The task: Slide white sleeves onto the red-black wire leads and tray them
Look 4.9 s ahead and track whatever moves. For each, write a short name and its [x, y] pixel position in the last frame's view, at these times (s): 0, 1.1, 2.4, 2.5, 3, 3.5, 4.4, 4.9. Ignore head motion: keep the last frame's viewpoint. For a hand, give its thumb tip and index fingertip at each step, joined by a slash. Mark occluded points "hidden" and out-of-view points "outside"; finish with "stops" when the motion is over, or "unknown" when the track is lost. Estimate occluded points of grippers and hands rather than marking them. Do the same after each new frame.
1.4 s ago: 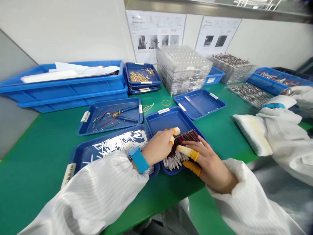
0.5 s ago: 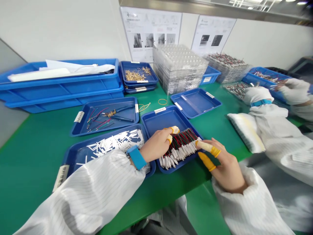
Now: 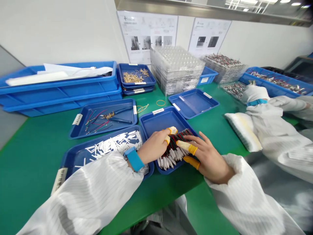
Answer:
red-black wire lead with white sleeves: hidden [188, 138] [221, 188] [214, 164] [177, 140] hidden hidden hidden
left hand: [163, 141]/[174, 140] [180, 138]/[188, 129] [203, 215]/[201, 197] [185, 198]/[185, 177] [175, 158]/[174, 139] [151, 178]/[160, 160] [171, 195]/[171, 178] [167, 192]/[172, 174]
right hand: [186, 155]/[176, 144] [185, 147]/[184, 146] [227, 193]/[228, 193] [210, 162]/[212, 159] [182, 138]/[177, 133] [176, 136]/[165, 135] [202, 164]/[189, 161] [209, 165]/[192, 161]

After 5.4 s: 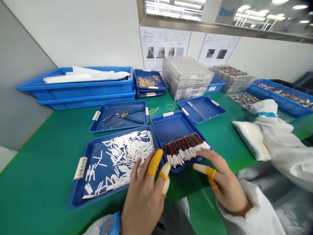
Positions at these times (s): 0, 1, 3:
red-black-green wire lead: [134, 161] [134, 161] [123, 194]
left hand: [163, 180]/[168, 168] [84, 207]/[95, 195] [116, 226]/[123, 231]
right hand: [209, 173]/[192, 166] [193, 180]/[174, 171] [112, 209]/[116, 213]

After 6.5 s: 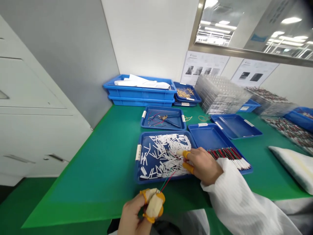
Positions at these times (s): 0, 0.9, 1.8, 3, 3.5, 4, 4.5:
red-black-green wire lead: [165, 183] [171, 184] [179, 189] [184, 195] [184, 196] [189, 198] [189, 198]
small bunch of white sleeves: [185, 160] [185, 164] [193, 178] [193, 182] [189, 188] [191, 195] [191, 197]
left hand: [154, 206]/[157, 214] [159, 208]/[165, 210] [167, 213]/[171, 223] [171, 220]/[176, 231] [170, 219]/[174, 229] [170, 221]/[178, 223] [175, 217]/[179, 229]
right hand: [187, 162]/[185, 161] [186, 166]/[183, 160] [193, 182]/[195, 173] [197, 184]/[196, 174] [195, 189]/[191, 182] [196, 185]/[192, 176] [196, 190]/[194, 179]

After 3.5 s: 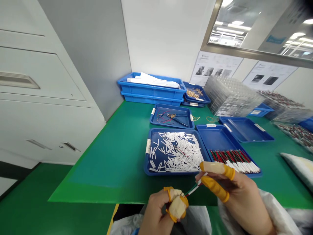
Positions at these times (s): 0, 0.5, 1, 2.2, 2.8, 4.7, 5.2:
red-black-green wire lead: [192, 189] [197, 191] [197, 191] [206, 192] [214, 197] [222, 157] hidden
red-black-green wire lead: [181, 154] [181, 154] [181, 154] [181, 154] [181, 154] [181, 154] [178, 147]
small bunch of white sleeves: [200, 181] [201, 187] [200, 189] [204, 194] [209, 199] [226, 166] hidden
left hand: [178, 208]/[183, 217] [178, 210]/[186, 212] [183, 207]/[187, 218] [200, 203]/[208, 194] [194, 203]/[201, 201] unknown
right hand: [204, 182]/[202, 174] [207, 177]/[205, 167] [207, 182]/[205, 172] [212, 190]/[215, 197] [215, 179]/[216, 183] [223, 148]/[213, 145] [183, 150]/[179, 147]

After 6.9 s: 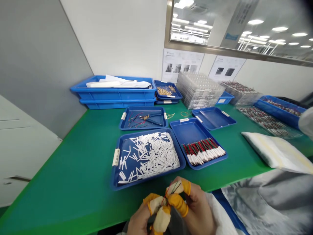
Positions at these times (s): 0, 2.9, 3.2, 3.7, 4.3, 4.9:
red-black-green wire lead: [167, 196] hidden [153, 187] [155, 185] [162, 189] [165, 190]
small bunch of white sleeves: hidden [161, 164] [165, 167] [163, 178] [167, 171] [169, 181]
right hand: [167, 199]/[168, 206] [162, 169]/[162, 160] [164, 170]/[164, 165] [162, 188]/[165, 172] [167, 177]/[165, 174] [171, 178]/[167, 169]

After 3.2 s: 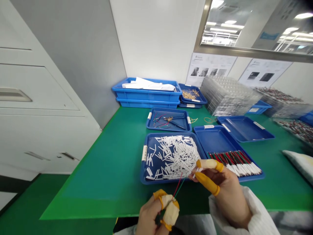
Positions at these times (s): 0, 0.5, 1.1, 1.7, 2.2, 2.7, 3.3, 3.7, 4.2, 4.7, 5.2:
red-black-green wire lead: [179, 187] [180, 186] [187, 192] [190, 194] [193, 197] [188, 193] [198, 197] [206, 198] [207, 197] [227, 159] hidden
small bunch of white sleeves: [197, 171] [195, 181] [201, 175] [200, 186] [195, 198] [185, 202] [195, 203] [200, 204] [202, 206] [230, 168] hidden
left hand: [174, 209]/[177, 212] [176, 208]/[177, 217] [178, 215]/[184, 216] [179, 215]/[187, 215] [180, 217]/[187, 223] [182, 213]/[187, 215] [189, 213]/[197, 202] [191, 211]/[193, 199] [189, 214]/[195, 220] [178, 201]/[188, 182] [220, 154]/[217, 150]
right hand: [195, 173]/[196, 168] [194, 191]/[197, 176] [201, 182]/[199, 177] [205, 183]/[201, 173] [201, 189]/[197, 186] [194, 203]/[194, 196] [200, 199]/[201, 202] [211, 187]/[211, 190] [218, 198]/[207, 190] [230, 156]/[227, 145] [253, 179]/[243, 173]

